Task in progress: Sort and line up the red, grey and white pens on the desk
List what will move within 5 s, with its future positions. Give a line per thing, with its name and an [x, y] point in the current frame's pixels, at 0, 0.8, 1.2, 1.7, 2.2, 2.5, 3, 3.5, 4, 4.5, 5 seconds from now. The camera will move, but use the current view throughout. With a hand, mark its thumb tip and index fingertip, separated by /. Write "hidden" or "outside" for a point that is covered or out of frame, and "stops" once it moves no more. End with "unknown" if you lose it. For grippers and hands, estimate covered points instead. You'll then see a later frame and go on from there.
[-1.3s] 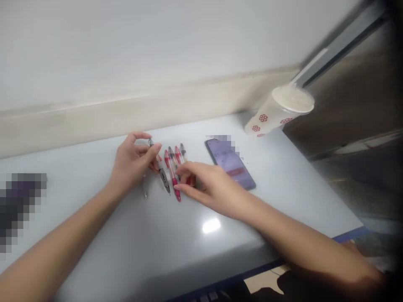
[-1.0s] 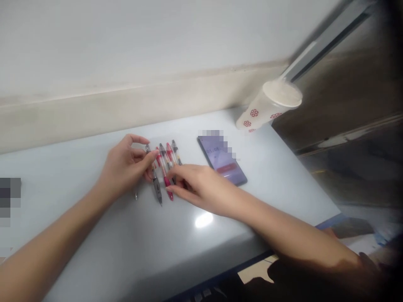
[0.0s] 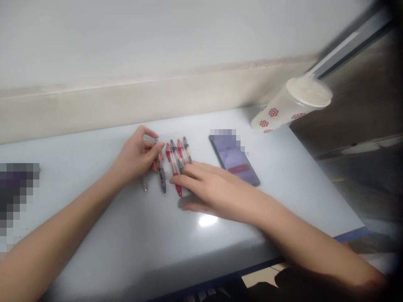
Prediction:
grey gel pen: [161, 167] [161, 170] [162, 170] [162, 173] [167, 170] stops
white pen with grey grip: [144, 180] [144, 180] [144, 180] [144, 180] [144, 180] [144, 180] [141, 168] [163, 167] [163, 177] [163, 172] [160, 169]
left hand: [167, 145]/[158, 139] [171, 149]/[164, 145] [170, 148]/[163, 146] [170, 149]/[163, 147] [170, 149]/[163, 144] [165, 147]/[162, 143] [145, 148]/[143, 143] [153, 164]/[147, 159] [151, 176]/[151, 184] [150, 174]/[151, 181] [146, 168]/[142, 187]
right hand: [183, 202]/[175, 188] [179, 193]/[176, 183] [181, 181]/[178, 170] [178, 185]/[174, 168] [180, 183]/[177, 168] [180, 185]/[176, 173] [175, 191]/[174, 181] [186, 164]/[202, 198] [182, 180]/[183, 179] [185, 172]/[190, 172] [201, 161]/[198, 161]

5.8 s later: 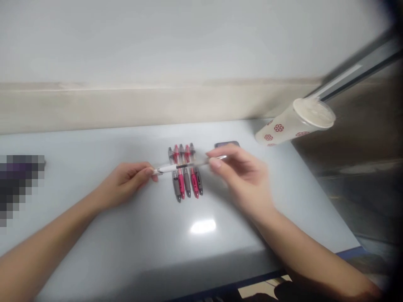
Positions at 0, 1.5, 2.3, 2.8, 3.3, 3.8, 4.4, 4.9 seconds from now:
white pen with grey grip: [174, 168] [168, 178] [170, 179] [170, 179] [169, 179] [169, 182] [169, 172] [165, 176]
left hand: [155, 171]/[152, 185] [158, 180]/[154, 177] [160, 181]/[156, 178] [160, 181]/[156, 179] [160, 182]/[156, 179] [158, 182]/[155, 179] [161, 166]/[148, 149] [172, 170]/[158, 142]
right hand: [209, 161]/[206, 159] [185, 188]/[187, 181] [184, 188]/[186, 182] [183, 190]/[184, 180] [185, 186]/[190, 188] [185, 185]/[192, 196] [180, 194]/[195, 197] [167, 215]/[182, 204]

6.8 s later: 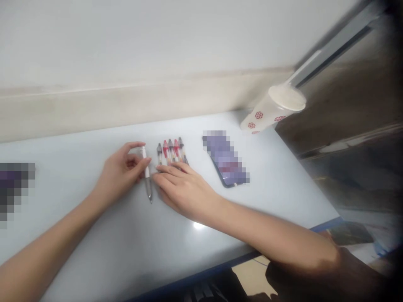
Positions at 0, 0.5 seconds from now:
left hand: [153, 157]/[147, 146] [150, 159]/[143, 139]

